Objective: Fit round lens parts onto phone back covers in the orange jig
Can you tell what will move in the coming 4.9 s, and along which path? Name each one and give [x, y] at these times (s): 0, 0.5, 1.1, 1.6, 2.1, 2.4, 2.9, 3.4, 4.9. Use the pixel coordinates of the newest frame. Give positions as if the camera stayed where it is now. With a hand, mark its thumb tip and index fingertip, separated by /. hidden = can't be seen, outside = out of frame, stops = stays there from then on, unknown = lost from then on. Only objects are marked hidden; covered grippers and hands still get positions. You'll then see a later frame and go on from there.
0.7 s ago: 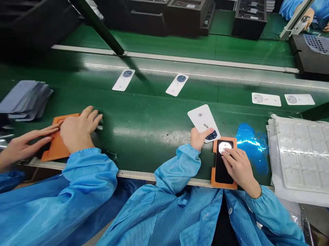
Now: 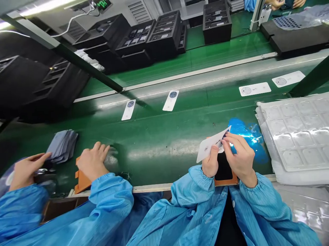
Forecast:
white phone back cover: [212, 144] [220, 142] [193, 135] [207, 155] [221, 157] [223, 158] [222, 158] [222, 159] [241, 150]
left hand: [213, 145]/[218, 137] [218, 150]/[222, 138] [191, 136]/[190, 129] [206, 160]/[211, 146] [214, 161]/[223, 153] [216, 162]/[225, 154] [214, 157]/[219, 151] [214, 158]/[218, 152] [231, 159]/[230, 155]
right hand: [226, 141]/[223, 140] [227, 141]/[222, 141] [251, 136]/[251, 138] [242, 165]/[236, 157] [237, 161]/[229, 148] [234, 158]/[222, 151] [232, 155]/[221, 150] [228, 157]/[218, 147] [247, 149]/[248, 146]

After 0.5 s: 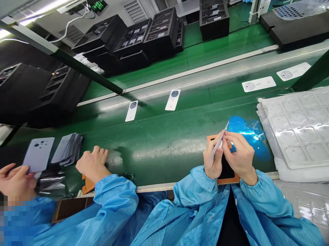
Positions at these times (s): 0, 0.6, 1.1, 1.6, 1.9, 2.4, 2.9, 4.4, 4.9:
white phone back cover: [220, 141] [193, 135] [207, 154] [221, 156] [223, 157] [224, 156] [223, 158] [244, 147] [243, 152]
left hand: [219, 149]/[222, 137] [191, 136]/[190, 129] [207, 159]/[211, 146] [214, 160]/[224, 152] [217, 161]/[226, 153] [215, 156]/[220, 150] [215, 157]/[219, 151] [231, 158]/[230, 154] [239, 164]/[236, 160]
right hand: [227, 140]/[222, 140] [252, 133]/[252, 135] [244, 163]/[237, 155] [238, 159]/[230, 146] [235, 157]/[223, 150] [233, 153]/[222, 149] [229, 155]/[219, 145] [248, 147]/[249, 144] [244, 145]/[237, 149]

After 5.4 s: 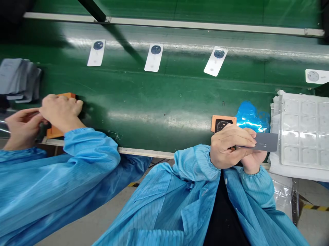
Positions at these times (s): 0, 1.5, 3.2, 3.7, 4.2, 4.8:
white phone back cover: [256, 142] [219, 110] [286, 70] stops
white phone back cover: [215, 61] [215, 61] [207, 84] [207, 90] [196, 90] [193, 91]
round lens part: hidden [227, 122] [277, 72] stops
round lens part: hidden hidden hidden hidden [308, 121] [224, 128]
left hand: [261, 153]/[253, 149] [231, 129]/[229, 125] [210, 98]/[207, 96] [217, 104]/[210, 101] [212, 101]/[209, 101] [208, 98]/[208, 100]
right hand: [257, 142]/[243, 141] [234, 126]/[234, 128] [317, 105]/[318, 100] unknown

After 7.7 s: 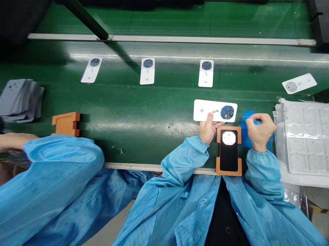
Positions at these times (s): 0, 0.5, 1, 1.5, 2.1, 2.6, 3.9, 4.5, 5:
white phone back cover: [215, 111] [223, 120] [226, 123] [229, 121] [225, 121] [215, 111] [231, 152] stops
left hand: [210, 110]/[213, 106] [224, 125]/[227, 119] [226, 128]/[230, 116] [228, 131]/[230, 120] [226, 127]/[229, 120] [209, 109]/[213, 106] [220, 148]/[228, 142] [220, 153]/[227, 144] [220, 156]/[227, 147]
right hand: [251, 121]/[251, 121] [230, 120]/[230, 117] [232, 120]/[230, 119] [233, 120]/[230, 122] [232, 119]/[229, 120] [257, 124]/[257, 125] [239, 147]/[231, 140] [237, 154]/[229, 141] [238, 161]/[231, 145]

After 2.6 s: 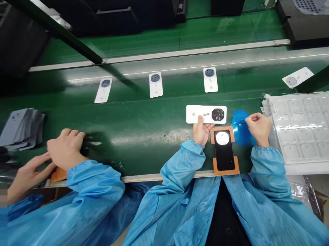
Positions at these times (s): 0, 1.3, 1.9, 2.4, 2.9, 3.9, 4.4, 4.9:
white phone back cover: [206, 114] [228, 149] [225, 148] [225, 149] [231, 156] [254, 148] stops
left hand: [200, 113]/[204, 110] [215, 148]/[223, 142] [216, 153]/[222, 144] [217, 156]/[222, 147] [216, 154]/[217, 135] [244, 153]/[244, 152] [246, 158]/[246, 155] [248, 156]/[245, 153]
right hand: [248, 121]/[248, 121] [233, 145]/[224, 140] [232, 152]/[223, 140] [235, 159]/[225, 145] [235, 158]/[225, 149] [257, 143]/[257, 139] stops

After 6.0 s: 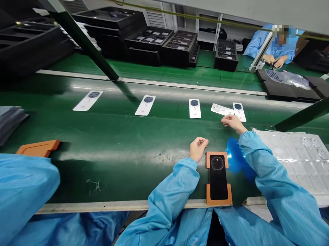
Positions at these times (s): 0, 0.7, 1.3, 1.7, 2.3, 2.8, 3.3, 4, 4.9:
white phone back cover: [223, 110] [236, 111] stops
white phone back cover: [239, 112] [246, 111] [201, 139] [201, 145] [192, 144] [190, 146] [199, 148] [215, 155] [223, 154]
round lens part: [227, 131] [229, 109] stops
round lens part: hidden hidden [305, 141] [307, 139] [219, 160] stops
left hand: [209, 140]/[206, 142] [212, 143]/[209, 136] [212, 150]/[206, 148] [212, 155]/[205, 153] [201, 150]/[199, 151] [200, 150]/[198, 149] [211, 151]/[206, 150] [214, 160]/[220, 155] [222, 164]/[222, 150]
right hand: [221, 119]/[224, 118] [248, 116]/[252, 119] [304, 141]/[304, 144] [307, 138]/[310, 140] [222, 167]/[216, 165] [220, 171]/[213, 165] [220, 169]/[216, 166] [222, 156]/[220, 155] [226, 154]/[223, 155]

